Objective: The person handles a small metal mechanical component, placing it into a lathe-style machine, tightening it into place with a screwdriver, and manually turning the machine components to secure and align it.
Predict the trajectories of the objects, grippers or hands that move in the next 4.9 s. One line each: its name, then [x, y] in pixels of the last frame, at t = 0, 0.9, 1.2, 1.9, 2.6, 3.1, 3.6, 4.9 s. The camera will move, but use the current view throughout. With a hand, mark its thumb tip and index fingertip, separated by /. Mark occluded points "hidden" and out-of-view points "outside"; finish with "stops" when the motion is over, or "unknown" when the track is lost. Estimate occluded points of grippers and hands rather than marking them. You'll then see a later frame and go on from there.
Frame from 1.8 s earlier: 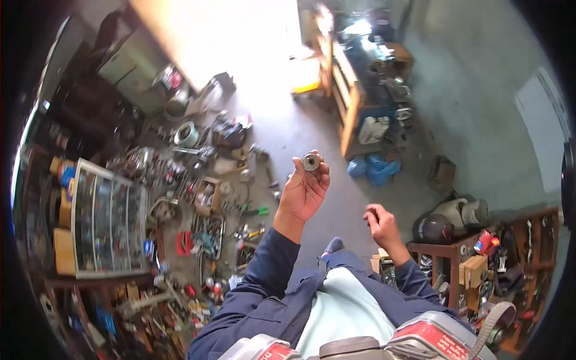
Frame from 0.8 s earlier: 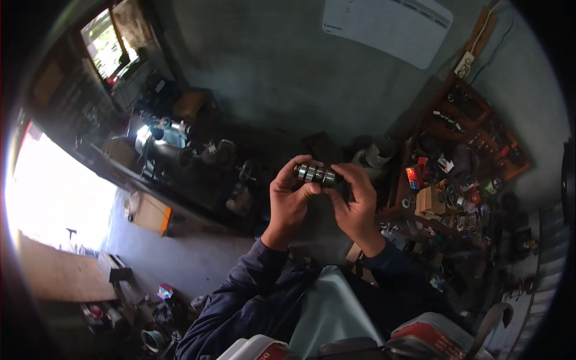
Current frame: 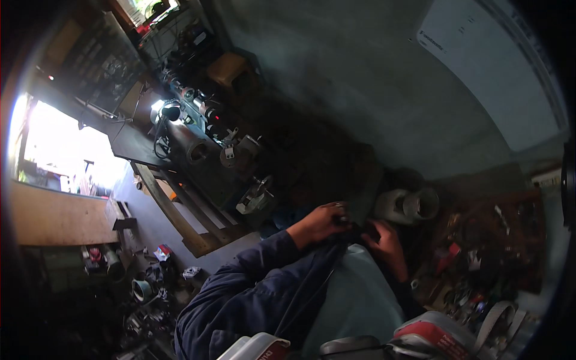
short steel camshaft with bearing: [343, 219] [344, 83] [304, 46] [228, 81] [211, 125] [214, 116] [217, 111] [200, 69]
left hand: [342, 211]/[348, 205] [345, 85]/[344, 74] [303, 46]/[300, 43] [228, 74]/[231, 80] [210, 117]/[213, 125] [214, 114]/[213, 116] [216, 111]/[214, 117] [194, 73]/[195, 73]
right hand: [364, 236]/[369, 222] [353, 80]/[346, 88] [311, 44]/[309, 48] [210, 25]/[207, 25] [198, 47]/[194, 53] [188, 88]/[183, 92] [186, 90]/[184, 92] [175, 75]/[179, 73]

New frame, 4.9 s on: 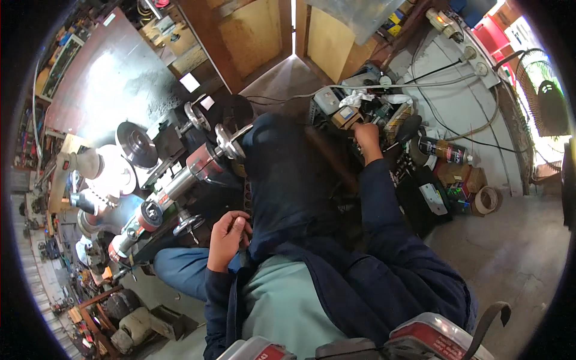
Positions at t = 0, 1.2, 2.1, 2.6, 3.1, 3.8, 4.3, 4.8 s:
short steel camshaft with bearing: [243, 238] hidden hidden hidden hidden hidden hidden [275, 188]
short dark steel camshaft: hidden [334, 153] [289, 186] [294, 181] [290, 177] hidden hidden hidden
small cardboard box with blue label: [347, 117] [298, 180] [286, 180] [296, 178] [291, 173] [284, 172] [285, 171] [302, 155]
left hand: [241, 217]/[248, 217] [291, 204]/[292, 183] [283, 199]/[271, 177] [289, 202]/[278, 176] [287, 190]/[278, 172] [284, 180]/[282, 165] [286, 178]/[283, 163] [279, 153]/[275, 142]
right hand: [352, 121]/[355, 132] [312, 157]/[320, 152] [299, 193]/[287, 174] [291, 188]/[303, 145] [300, 177]/[299, 147] [296, 178]/[291, 166] [297, 180]/[290, 166] [307, 169]/[306, 141]

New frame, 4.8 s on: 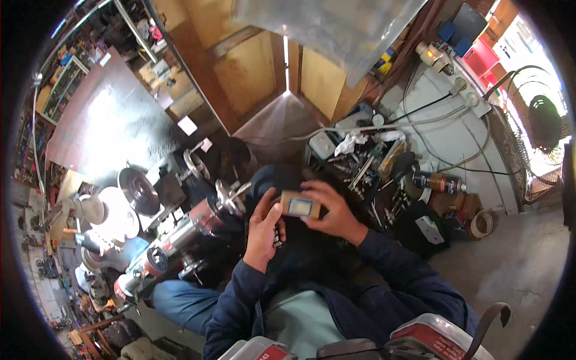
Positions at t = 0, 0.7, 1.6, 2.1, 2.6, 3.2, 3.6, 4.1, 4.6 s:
short steel camshaft with bearing: [276, 238] hidden [146, 96] [150, 95] [155, 93] [154, 101] [152, 101] stops
small cardboard box with blue label: [301, 206] [208, 50] hidden hidden hidden hidden hidden hidden hidden
translucent plastic cover sheet: [337, 31] outside [203, 13] [219, 23] [223, 29] [227, 31] [223, 25] [219, 28] [216, 27]
left hand: [279, 206]/[274, 192] [212, 83]/[208, 69] [149, 77]/[126, 63] [157, 75]/[136, 62] [161, 77]/[144, 70] [163, 83]/[139, 79] [160, 82]/[133, 78] [158, 84]/[131, 79] [155, 86]/[128, 83]
right hand: [306, 219]/[304, 193] [212, 67]/[219, 41] outside [297, 5]/outside [317, 23]/[319, 5] [232, 125]/[239, 119] [219, 151]/[220, 148] [205, 157]/[204, 158] [203, 162]/[203, 164]

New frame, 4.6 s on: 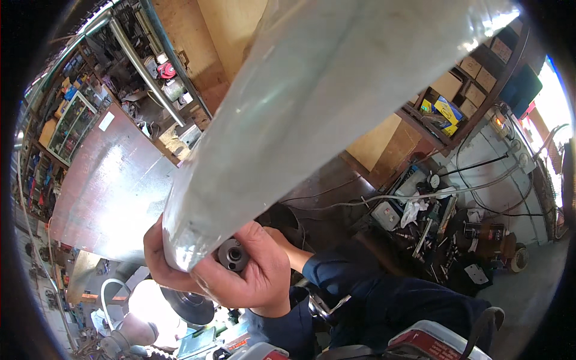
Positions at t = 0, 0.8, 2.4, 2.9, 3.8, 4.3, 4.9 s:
short steel camshaft with bearing: [234, 255] [237, 256] [238, 257] [239, 258] [230, 257] [242, 248] [256, 214]
translucent plastic cover sheet: [324, 99] [332, 107] [323, 113] [321, 119] [317, 87] [344, 65] [344, 23]
left hand: [226, 208]/[169, 207] [232, 203]/[174, 201] [232, 205]/[170, 202] [234, 203]/[169, 200] [230, 205]/[194, 213] [239, 209]/[196, 191] [292, 187]/[240, 150]
right hand: [253, 238]/[252, 239] [245, 243]/[245, 241] [236, 248]/[238, 240] [237, 249]/[239, 239] [327, 97]/[322, 105] [379, 37]/[368, 43] [364, 136]/[347, 135]

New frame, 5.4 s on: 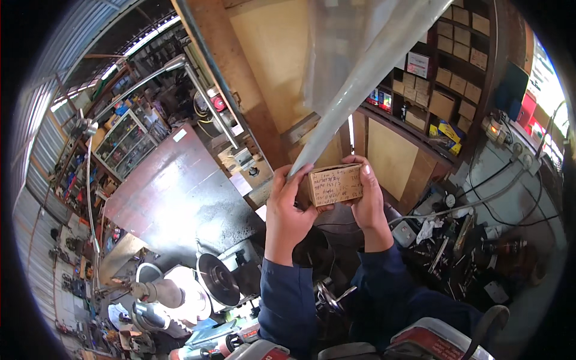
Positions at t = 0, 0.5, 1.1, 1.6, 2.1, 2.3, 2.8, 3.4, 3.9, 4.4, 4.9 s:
translucent plastic cover sheet: [356, 67] [346, 70] [349, 63] [350, 58] [349, 66] [347, 69] [345, 71] [341, 74] [343, 75] [338, 78] [337, 79]
cardboard box with handwritten notes: [334, 185] [322, 179] [321, 177] [321, 177] [323, 177] [321, 178] [323, 177] [323, 175] [322, 182] stops
left hand: [327, 204]/[308, 163] [303, 198]/[295, 165] [322, 190]/[289, 161] [325, 192]/[290, 159] [324, 190]/[289, 159] [324, 191]/[288, 159] [321, 190]/[288, 159] [326, 195]/[290, 160] [316, 203]/[291, 165] [304, 213]/[289, 168] [309, 217]/[289, 170]
right hand: [367, 164]/[345, 161] [357, 181]/[338, 147] [336, 195]/[341, 148] [333, 193]/[342, 149] [334, 190]/[344, 148] [332, 191]/[343, 149] [334, 190]/[344, 149] [333, 190]/[347, 145] [348, 195]/[346, 150] [352, 203]/[341, 152] [353, 204]/[340, 153]

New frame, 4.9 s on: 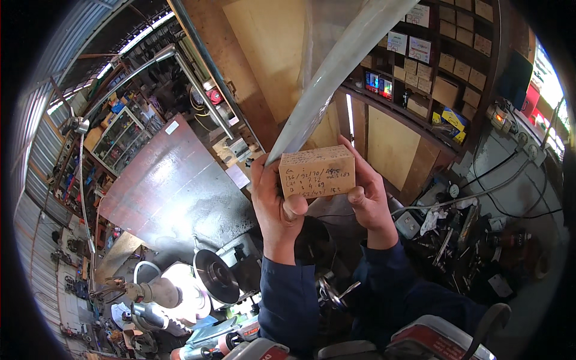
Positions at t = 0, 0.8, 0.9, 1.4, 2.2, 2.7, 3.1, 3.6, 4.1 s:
short steel camshaft with bearing: hidden hidden hidden hidden [264, 205] [264, 207] [277, 201] hidden hidden
translucent plastic cover sheet: [337, 59] [334, 60] [333, 62] [332, 57] [309, 90] [307, 101] [331, 77] [356, 57] [346, 52]
cardboard box with handwritten notes: hidden hidden hidden hidden hidden hidden [336, 127] [332, 164] [322, 168]
left hand: [308, 210]/[286, 160] [313, 213]/[285, 156] [313, 212]/[285, 157] [306, 206]/[286, 158] [268, 176]/[251, 164] [272, 178]/[254, 166] [295, 174]/[270, 157] [308, 177]/[305, 157] [315, 188]/[301, 157]
right hand: [357, 195]/[340, 140] [357, 195]/[338, 139] [358, 195]/[339, 139] [333, 204]/[349, 140] [383, 65]/[382, 58] [371, 70]/[371, 57] [345, 137]/[347, 111] [343, 186]/[347, 144] [337, 192]/[335, 150]

